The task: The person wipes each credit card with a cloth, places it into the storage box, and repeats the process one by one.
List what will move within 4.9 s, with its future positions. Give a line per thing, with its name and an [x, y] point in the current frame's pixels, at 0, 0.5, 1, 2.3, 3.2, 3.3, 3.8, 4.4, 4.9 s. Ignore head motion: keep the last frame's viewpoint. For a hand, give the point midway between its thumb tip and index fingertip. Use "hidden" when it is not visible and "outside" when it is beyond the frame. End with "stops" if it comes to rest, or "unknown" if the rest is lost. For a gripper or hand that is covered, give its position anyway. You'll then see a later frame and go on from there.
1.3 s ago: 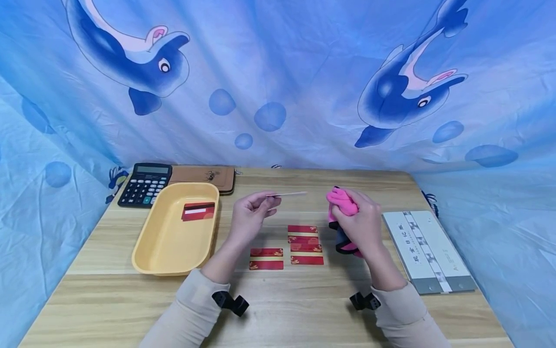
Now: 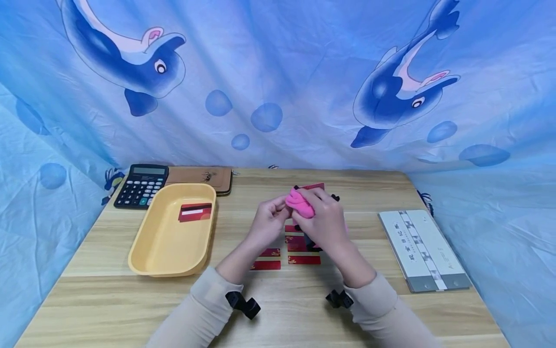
pink cleaning cloth: [301, 205] [314, 202] [309, 203] [335, 207] [343, 207] stops
red credit card: [309, 188] [297, 197] [295, 198] [273, 197] [218, 186] [211, 188] [189, 195] [190, 207] [195, 210]
left hand: [289, 202] [285, 203] [287, 203] [253, 199] [194, 191] [187, 192] [164, 200] [168, 209] [169, 205]
right hand: [291, 201] [305, 196] [299, 198] [326, 195] [336, 196] stops

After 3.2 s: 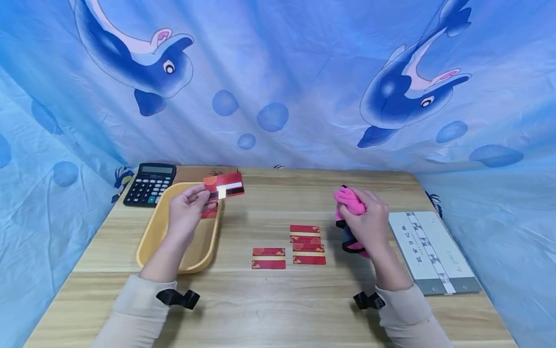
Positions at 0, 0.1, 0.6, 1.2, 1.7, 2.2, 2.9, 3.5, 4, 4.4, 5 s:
pink cleaning cloth: [349, 208] [349, 208] [349, 209] [346, 210] [349, 210] [352, 211] [360, 214] [361, 220] stops
red credit card: [224, 186] [218, 187] [196, 194] [197, 205] [201, 209] stops
left hand: [201, 190] [193, 190] [172, 199] [175, 207] [176, 203] [215, 193] [269, 212] [289, 227] [295, 232] [295, 233] [292, 227]
right hand: [342, 196] [342, 197] [342, 197] [339, 199] [341, 199] [345, 199] [354, 201] [354, 207] stops

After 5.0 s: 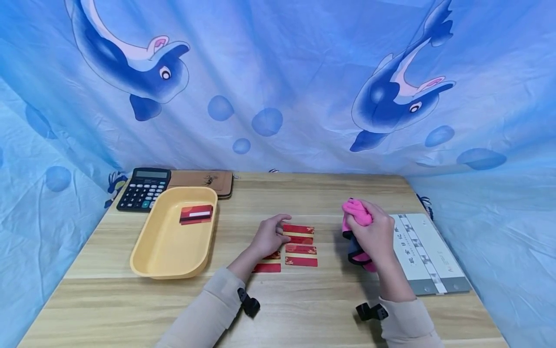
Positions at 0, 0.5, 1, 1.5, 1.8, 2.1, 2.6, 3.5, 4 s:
pink cleaning cloth: [356, 219] [352, 216] [342, 214] [329, 207] [322, 204] [307, 206] [317, 202] [298, 203] [315, 205]
red credit card: [298, 234] [293, 213] [290, 196] [297, 198] [299, 199] [296, 202] [299, 196] [310, 186] [296, 200]
left hand: [287, 230] [276, 212] [272, 197] [279, 196] [283, 198] [290, 201] [283, 196] [287, 198] [280, 202]
right hand: [349, 208] [346, 204] [337, 201] [323, 198] [314, 197] [300, 200] [308, 196] [289, 198] [307, 200]

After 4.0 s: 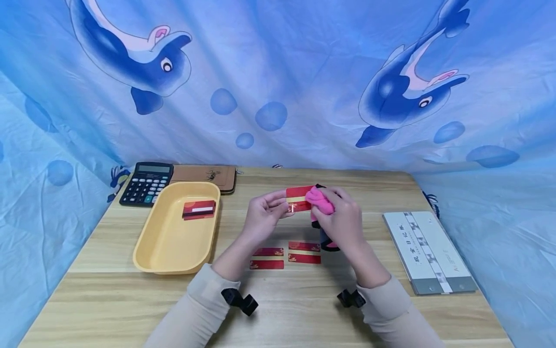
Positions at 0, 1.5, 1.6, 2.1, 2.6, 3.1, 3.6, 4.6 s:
pink cleaning cloth: [320, 203] [344, 205] [341, 206] [326, 204] [306, 202] [308, 201] [315, 201] [333, 203]
left hand: [284, 199] [276, 199] [275, 198] [281, 200] [289, 200] [286, 200] [293, 200] [270, 202]
right hand: [312, 198] [336, 192] [333, 193] [318, 194] [296, 196] [300, 194] [306, 195] [325, 192]

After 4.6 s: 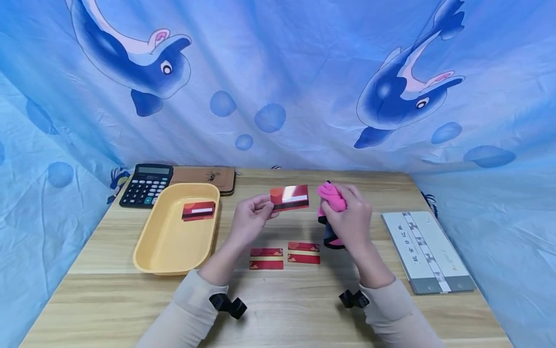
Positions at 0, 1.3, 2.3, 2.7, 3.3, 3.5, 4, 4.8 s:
pink cleaning cloth: [332, 203] [348, 208] [347, 210] [348, 210] [352, 212] [353, 214] stops
red credit card: [289, 197] [206, 187] [197, 205] [197, 210] stops
left hand: [269, 202] [181, 190] [173, 205] [178, 199] [226, 207] [241, 219] [253, 238] [256, 259]
right hand: [324, 192] [341, 196] [340, 199] [342, 199] [347, 200] [347, 201] [345, 203] [344, 205]

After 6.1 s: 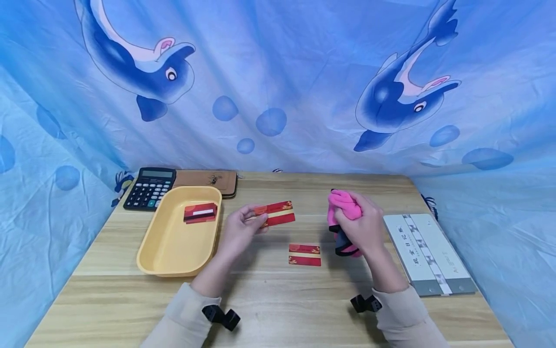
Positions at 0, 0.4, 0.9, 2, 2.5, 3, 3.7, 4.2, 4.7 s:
pink cleaning cloth: [343, 214] [329, 212] [310, 208] [310, 208] [309, 209] [330, 210] [343, 212] [343, 212] [331, 211]
red credit card: [275, 215] [290, 202] [299, 204] [298, 206] [295, 209] [300, 209] [296, 204] [280, 197] [287, 197]
left hand: [261, 213] [277, 200] [293, 201] [292, 203] [289, 206] [282, 208] [276, 205] [264, 198] [270, 202]
right hand: [337, 202] [320, 201] [302, 204] [302, 202] [300, 205] [322, 200] [335, 198] [335, 199] [322, 201]

